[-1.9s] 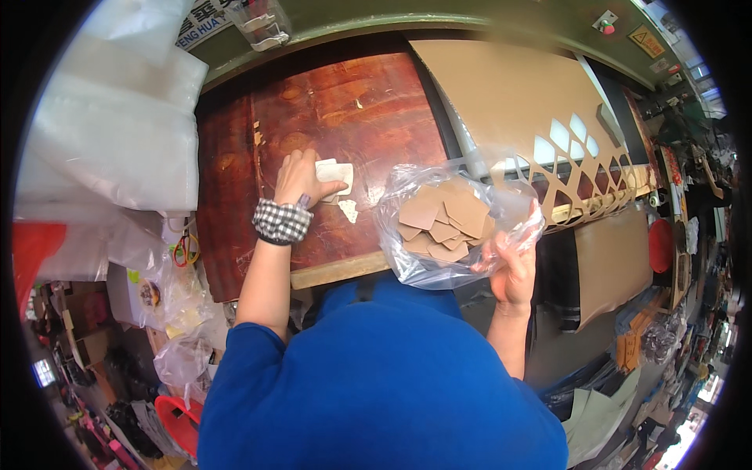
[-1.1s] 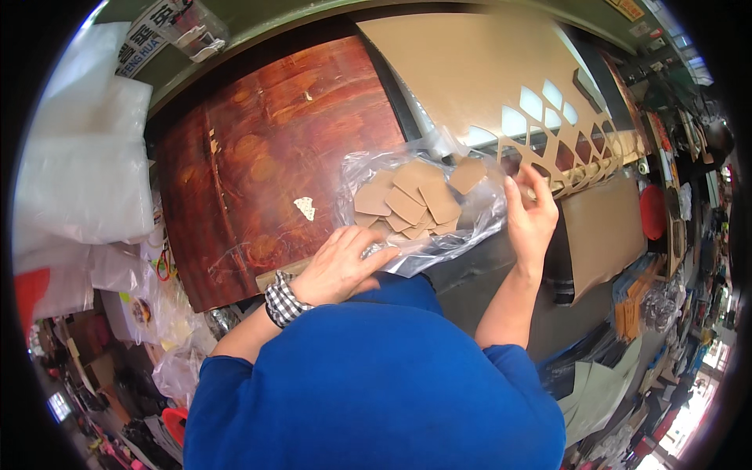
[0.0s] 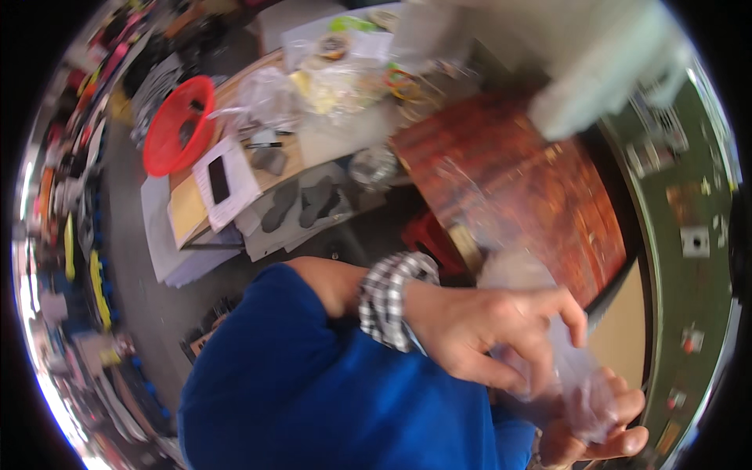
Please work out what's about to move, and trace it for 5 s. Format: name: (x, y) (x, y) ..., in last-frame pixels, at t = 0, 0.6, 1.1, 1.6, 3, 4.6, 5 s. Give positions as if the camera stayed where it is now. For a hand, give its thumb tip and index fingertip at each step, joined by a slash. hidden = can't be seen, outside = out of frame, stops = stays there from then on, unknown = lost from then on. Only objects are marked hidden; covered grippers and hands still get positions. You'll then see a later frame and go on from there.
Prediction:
clear plastic bag of tan cut pieces: (535, 311) (221, 200) (288, 214) (310, 245) (439, 280) (571, 240) (511, 267)
empty clear plastic bag: (300, 94) (300, 94) (300, 94) (329, 63) (423, 246) (493, 255) (518, 214)
left hand: (512, 387)/(517, 393) (207, 246)/(210, 238) (271, 137)/(254, 120) (310, 79)/(310, 78) (397, 264)/(454, 252) (497, 221)/(506, 200) (527, 97)/(558, 145)
right hand: (574, 432)/(611, 441) (244, 210)/(237, 216) (286, 235)/(284, 236) (334, 236)/(332, 254) (393, 244)/(435, 217) (537, 225)/(541, 214) (519, 215)/(535, 188)

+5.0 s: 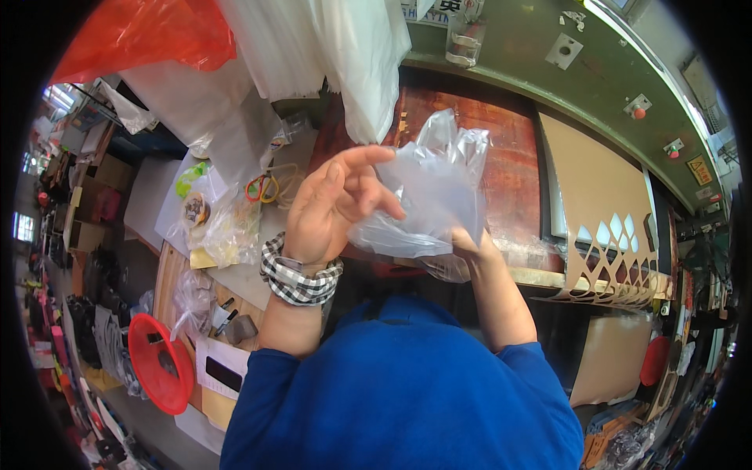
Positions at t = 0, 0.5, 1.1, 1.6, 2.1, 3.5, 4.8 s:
clear plastic bag of tan cut pieces: (449, 253) (440, 250) (460, 232) (397, 197) (404, 206) (426, 234) (391, 236)
empty clear plastic bag: (421, 202) (419, 183) (385, 151) (485, 207) (486, 173) (437, 263) (450, 214)
left hand: (327, 164)/(383, 159) (262, 235)/(306, 159) (404, 205)/(410, 190) (434, 218)/(429, 186) (433, 231)/(429, 183) (416, 227)/(420, 189) (371, 182)/(357, 184)
right hand: (416, 218)/(409, 183) (394, 216)/(385, 194) (441, 196)/(444, 176) (436, 189)/(430, 177) (454, 174)/(439, 182) (425, 230)/(422, 217) (437, 231)/(426, 214)

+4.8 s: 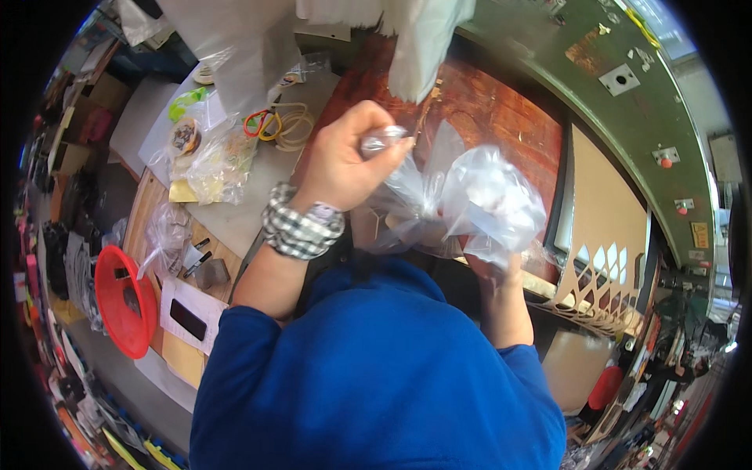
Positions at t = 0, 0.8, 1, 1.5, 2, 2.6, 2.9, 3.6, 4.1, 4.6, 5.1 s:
clear plastic bag of tan cut pieces: (417, 211) (423, 195) (430, 192) (441, 192) (425, 187) (439, 206) (387, 224) (203, 324) (179, 364) (187, 375) (170, 407)
empty clear plastic bag: (491, 206) (500, 198) (481, 216) (489, 210) (467, 222) (478, 248) (419, 273) (221, 359) (198, 378) (202, 384) (181, 406)
left hand: (408, 145)/(391, 142) (454, 251)/(438, 244) (445, 226)/(445, 197) (446, 201)/(441, 188) (437, 196)/(430, 184) (438, 227)/(449, 181) (368, 249)/(363, 197) (201, 336)/(180, 315) (189, 371)/(164, 359) (193, 384)/(168, 369) (171, 403)/(153, 403)
right hand: (470, 219)/(460, 196) (459, 207)/(472, 168) (459, 207)/(476, 168) (456, 211)/(465, 185) (445, 223)/(456, 191) (475, 248)/(476, 217) (505, 251)/(507, 226) unknown

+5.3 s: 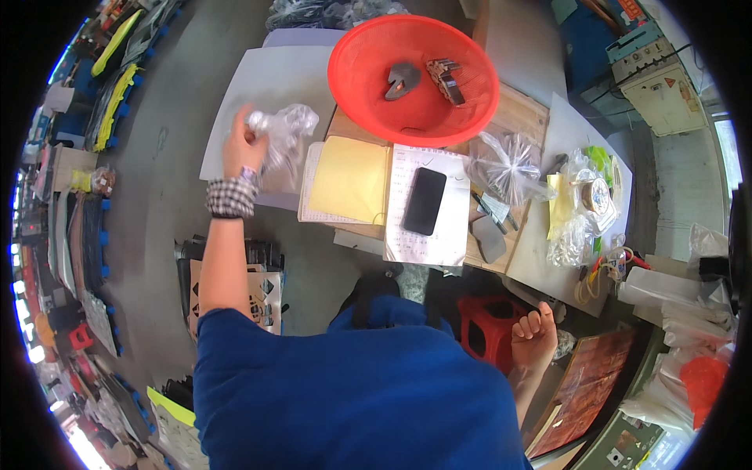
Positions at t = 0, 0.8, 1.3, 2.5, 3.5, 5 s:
clear plastic bag of tan cut pieces: (282, 143) (338, 127) hidden hidden hidden hidden
reddish wooden sliding press table: (585, 388) (585, 388) (585, 388) (585, 388) (585, 388) (594, 414)
left hand: (263, 140)/(251, 111) (449, 312)/(451, 309) (443, 426)/(445, 429) (533, 451)/(546, 449) (544, 456)/(559, 452) (564, 433)/(561, 429)
right hand: (544, 315)/(541, 302) (504, 379)/(507, 370) (425, 458)/(430, 454) outside outside outside

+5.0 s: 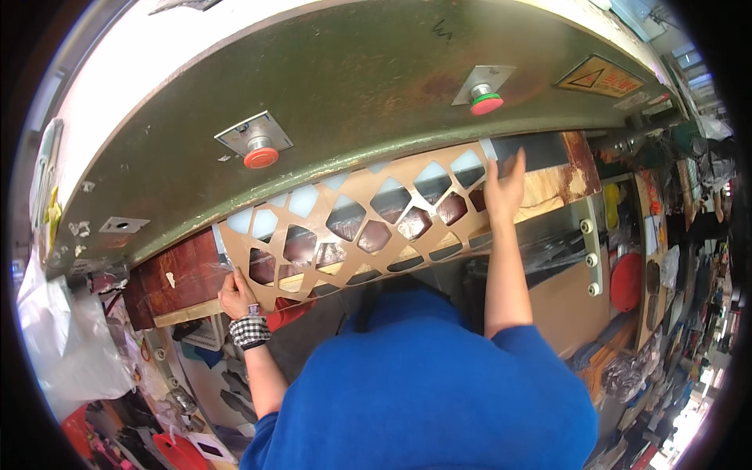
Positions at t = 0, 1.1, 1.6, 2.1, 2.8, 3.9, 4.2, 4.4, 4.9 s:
tan leather sheet with cutouts: (358, 217) (363, 232) (360, 239) (339, 219) (368, 231) (431, 290) stops
gray cutting die: hidden (476, 178) (459, 177) (455, 172) (449, 165) (504, 208) (504, 209) (506, 212) (496, 219)
reddish wooden sliding press table: (176, 280) (189, 294) (184, 292) (171, 277) (178, 282) (192, 318) stops
few tan pentagon leather pieces: hidden hidden hidden hidden hidden (474, 257) (483, 245) (489, 238) (457, 244)
left hand: (236, 270)/(239, 277) (256, 327)/(253, 322) (258, 317)/(261, 328) (229, 257)/(233, 274) (237, 293)/(242, 305) (452, 249)/(450, 234) (476, 256)/(483, 234) (468, 237)/(464, 201) (444, 242)/(431, 215)
right hand: (488, 162)/(514, 157) (464, 204)/(497, 184) (467, 178)/(501, 155) (444, 101)/(515, 87) (494, 208)/(503, 204) (496, 223)/(521, 206) (496, 224)/(521, 207) (496, 225)/(522, 207) (483, 228)/(509, 210)

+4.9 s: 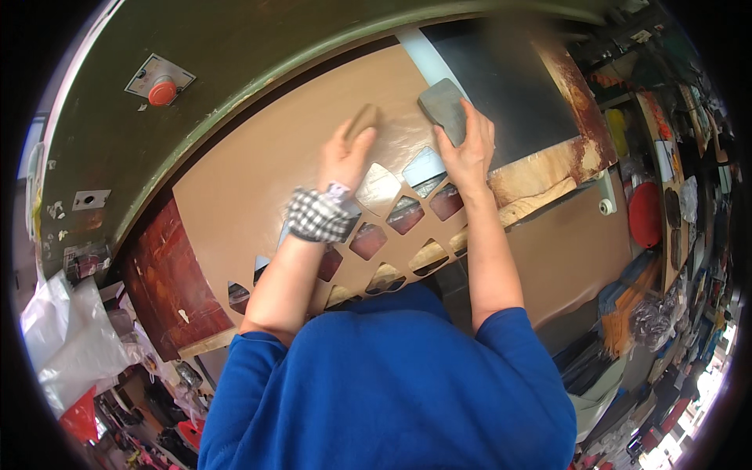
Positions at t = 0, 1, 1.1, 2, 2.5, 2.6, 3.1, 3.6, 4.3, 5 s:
tan leather sheet with cutouts: (323, 182) (270, 217) (270, 215) (289, 180) (284, 165) (277, 175) (315, 163) (296, 168) (285, 164) (304, 143)
gray cutting die: (444, 109) (450, 107) (441, 105) (171, 201) (171, 201) (171, 201) (171, 201) (201, 198) (237, 149) (237, 149)
reddish wooden sliding press table: (165, 282) (165, 282) (165, 282) (165, 282) (159, 262) (155, 269) (155, 270) (170, 270) (163, 255) (147, 238)
few tan pentagon leather pieces: (362, 120) (133, 263) stops
left hand: (387, 146)/(373, 123) (239, 264)/(215, 252) (239, 258)/(214, 246) (195, 239)/(183, 231) (214, 212)/(220, 221) (210, 213)/(218, 222) (222, 250)/(227, 255) (245, 277)/(246, 285) (225, 243)/(226, 253) (205, 214)/(208, 219)
right hand: (439, 128)/(462, 100) (457, 118)/(475, 94) (447, 118)/(467, 92) (329, 41)/(375, 9) (399, 14)/outside (443, 34)/(485, 25) (460, 87)/(470, 80) (230, 213)/(230, 153) outside (447, 82)/(455, 89)

